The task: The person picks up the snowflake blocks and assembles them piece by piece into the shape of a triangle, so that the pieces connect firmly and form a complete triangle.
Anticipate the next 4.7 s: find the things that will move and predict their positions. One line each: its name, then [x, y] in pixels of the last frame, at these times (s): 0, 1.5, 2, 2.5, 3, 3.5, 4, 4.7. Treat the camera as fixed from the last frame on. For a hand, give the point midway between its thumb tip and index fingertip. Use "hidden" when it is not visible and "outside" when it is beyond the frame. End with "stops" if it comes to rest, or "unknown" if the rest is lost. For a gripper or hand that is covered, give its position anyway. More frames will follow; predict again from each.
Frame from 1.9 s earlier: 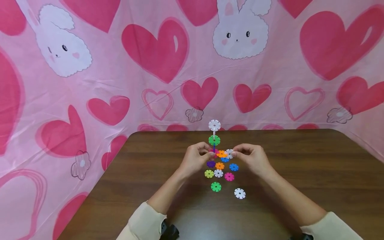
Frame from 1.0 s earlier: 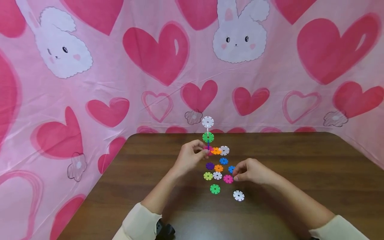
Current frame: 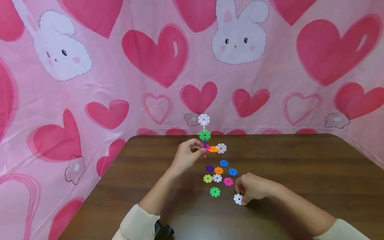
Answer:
L-shaped chain of snowflake blocks: [210, 148] [212, 155] [213, 156] [211, 158] [209, 156] [206, 152] stops
white snowflake block: [239, 199] [235, 156] [232, 157] [229, 158] [227, 156] [225, 153] stops
blue snowflake block: [233, 172] [233, 172] [233, 172] [233, 172] [233, 172] [232, 171] [233, 171] [236, 160]
left hand: [206, 150] [208, 157] [208, 159] [207, 161] [204, 158] [202, 155] stops
right hand: [241, 203] [239, 158] [237, 159] [234, 161] [232, 160] [232, 171] [235, 172] [241, 160]

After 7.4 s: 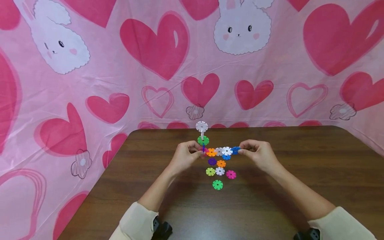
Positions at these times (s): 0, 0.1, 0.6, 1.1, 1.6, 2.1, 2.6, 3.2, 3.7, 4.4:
L-shaped chain of snowflake blocks: [208, 151] [208, 152] [208, 149] [207, 143] [202, 140] [196, 138] [189, 136] [189, 136] [187, 137] [190, 139]
white snowflake block: [227, 151] [227, 152] [227, 149] [226, 145] [222, 142] [216, 141] [208, 138] [208, 137] [206, 138] [209, 139]
blue snowflake block: [235, 151] [235, 151] [235, 150] [233, 146] [230, 143] [224, 143] [217, 139] [217, 138] [215, 139] [218, 141]
pink snowflake block: [231, 175] [231, 175] [231, 175] [231, 175] [231, 175] [231, 175] [231, 175] [230, 175] [230, 165] [230, 143]
left hand: [203, 154] [204, 154] [203, 151] [203, 145] [215, 141] [219, 141] [212, 138] [212, 138] [210, 139] [213, 142]
right hand: [240, 151] [240, 151] [238, 150] [238, 146] [235, 143] [229, 143] [229, 164] [231, 177] [232, 165] [233, 143]

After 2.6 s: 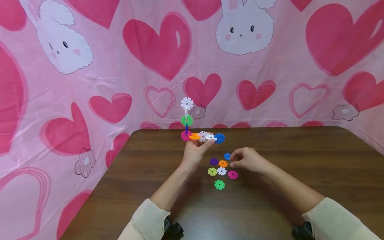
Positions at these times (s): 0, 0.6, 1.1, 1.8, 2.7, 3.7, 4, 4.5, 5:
L-shaped chain of snowflake blocks: [191, 136] [191, 136] [189, 137] [193, 138] [194, 139] [195, 141] [193, 141] [188, 137] [182, 135]
white snowflake block: [211, 137] [211, 136] [208, 137] [212, 139] [213, 141] [214, 143] [213, 142] [206, 137] [201, 134]
blue snowflake block: [220, 139] [220, 138] [217, 139] [221, 140] [222, 141] [222, 144] [221, 143] [215, 137] [209, 134]
pink snowflake block: [233, 175] [232, 175] [232, 165] [232, 143] [231, 143] [230, 145] [228, 144] [222, 138] [217, 134]
left hand: [214, 138] [214, 137] [212, 139] [216, 141] [217, 140] [218, 143] [217, 142] [210, 137] [205, 133]
right hand: [231, 164] [233, 177] [234, 165] [236, 143] [235, 143] [234, 147] [232, 145] [225, 155] [224, 164]

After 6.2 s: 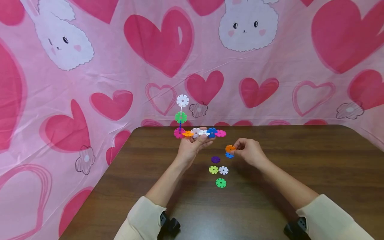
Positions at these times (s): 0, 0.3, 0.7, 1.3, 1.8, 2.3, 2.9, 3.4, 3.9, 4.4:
L-shaped chain of snowflake blocks: [184, 133] [184, 134] [185, 134] [187, 136] [187, 137] [188, 137] [188, 136] [191, 129] [182, 135] [173, 135]
white snowflake block: [203, 133] [204, 133] [204, 134] [206, 137] [207, 138] [208, 138] [207, 136] [212, 129] [202, 134] [192, 133]
blue snowflake block: [212, 133] [212, 133] [212, 134] [214, 137] [215, 138] [216, 139] [216, 136] [220, 130] [210, 134] [201, 133]
pink snowflake block: [221, 133] [220, 134] [221, 135] [223, 139] [224, 140] [224, 140] [225, 137] [229, 131] [218, 134] [209, 133]
orange snowflake block: [230, 149] [232, 143] [233, 141] [232, 140] [232, 140] [232, 141] [233, 137] [237, 132] [227, 136] [218, 135]
left hand: [208, 132] [207, 133] [208, 133] [210, 136] [211, 138] [212, 138] [212, 136] [214, 138] [224, 134] [213, 133]
right hand: [234, 152] [235, 147] [236, 144] [235, 141] [235, 141] [234, 141] [235, 138] [239, 132] [230, 135] [230, 141]

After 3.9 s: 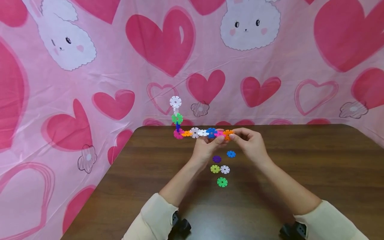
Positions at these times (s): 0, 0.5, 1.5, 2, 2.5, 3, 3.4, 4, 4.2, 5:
L-shaped chain of snowflake blocks: [183, 134] [174, 134] [175, 134] [174, 135] [177, 135] [178, 137] [177, 137] [175, 140] stops
white snowflake block: [203, 133] [193, 133] [194, 133] [194, 134] [197, 135] [197, 137] [197, 138] [195, 138] stops
blue snowflake block: [211, 133] [202, 133] [203, 133] [202, 133] [205, 135] [206, 138] [205, 138] [204, 138] [204, 139] [205, 142]
pink snowflake block: [220, 133] [210, 133] [211, 133] [210, 134] [213, 135] [214, 138] [213, 139] [212, 138] [212, 139] [213, 142]
orange snowflake block: [228, 135] [219, 134] [219, 134] [219, 135] [221, 137] [223, 141] [222, 142] [220, 139] [221, 139] [221, 143]
blue snowflake block: [231, 154] [231, 154] [232, 154] [233, 145] [231, 141] [231, 145] [231, 145] [230, 140] [230, 141] [230, 144]
left hand: [225, 133] [214, 133] [215, 134] [215, 134] [217, 136] [221, 141] [221, 142] [218, 137] [219, 139] [221, 142]
right hand: [231, 135] [231, 141] [236, 153] [236, 144] [235, 141] [235, 144] [234, 145] [233, 141] stops

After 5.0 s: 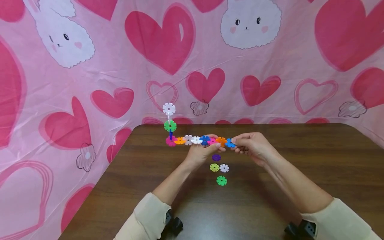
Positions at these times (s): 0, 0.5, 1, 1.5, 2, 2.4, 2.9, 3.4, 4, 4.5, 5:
L-shaped chain of snowflake blocks: [176, 141] [176, 143] [177, 144] [180, 138] [189, 133] [193, 139] [192, 143] [188, 138] [187, 138] [192, 140] [200, 145]
white snowflake block: [197, 140] [197, 140] [198, 140] [200, 135] [210, 131] [213, 136] [211, 139] [204, 130] [203, 130] [207, 134] [214, 138]
blue snowflake block: [205, 141] [205, 140] [206, 140] [209, 135] [219, 131] [221, 135] [219, 138] [211, 126] [208, 127] [213, 131] [219, 134]
pink snowflake block: [213, 141] [212, 140] [215, 140] [217, 136] [228, 132] [230, 136] [227, 138] [217, 124] [213, 126] [219, 130] [223, 134]
orange snowflake block: [221, 142] [221, 139] [223, 139] [226, 136] [236, 132] [238, 136] [234, 139] [224, 122] [219, 124] [225, 129] [228, 132]
blue snowflake block: [230, 143] [228, 142] [231, 141] [234, 138] [244, 135] [246, 139] [243, 140] [232, 121] [225, 122] [231, 129] [233, 133]
pale grey-white snowflake block: [224, 168] [224, 168] [224, 168] [224, 168] [224, 168] [224, 168] [224, 168] [224, 168] [224, 167] [226, 164] [231, 141]
left hand: [220, 141] [220, 139] [223, 138] [224, 144] [198, 134] [186, 116] [184, 119] [176, 116] [180, 120] [185, 121] [195, 128]
right hand: [231, 142] [230, 140] [232, 139] [234, 137] [245, 134] [247, 137] [244, 140] [228, 160] [226, 170] [229, 163] [235, 141]

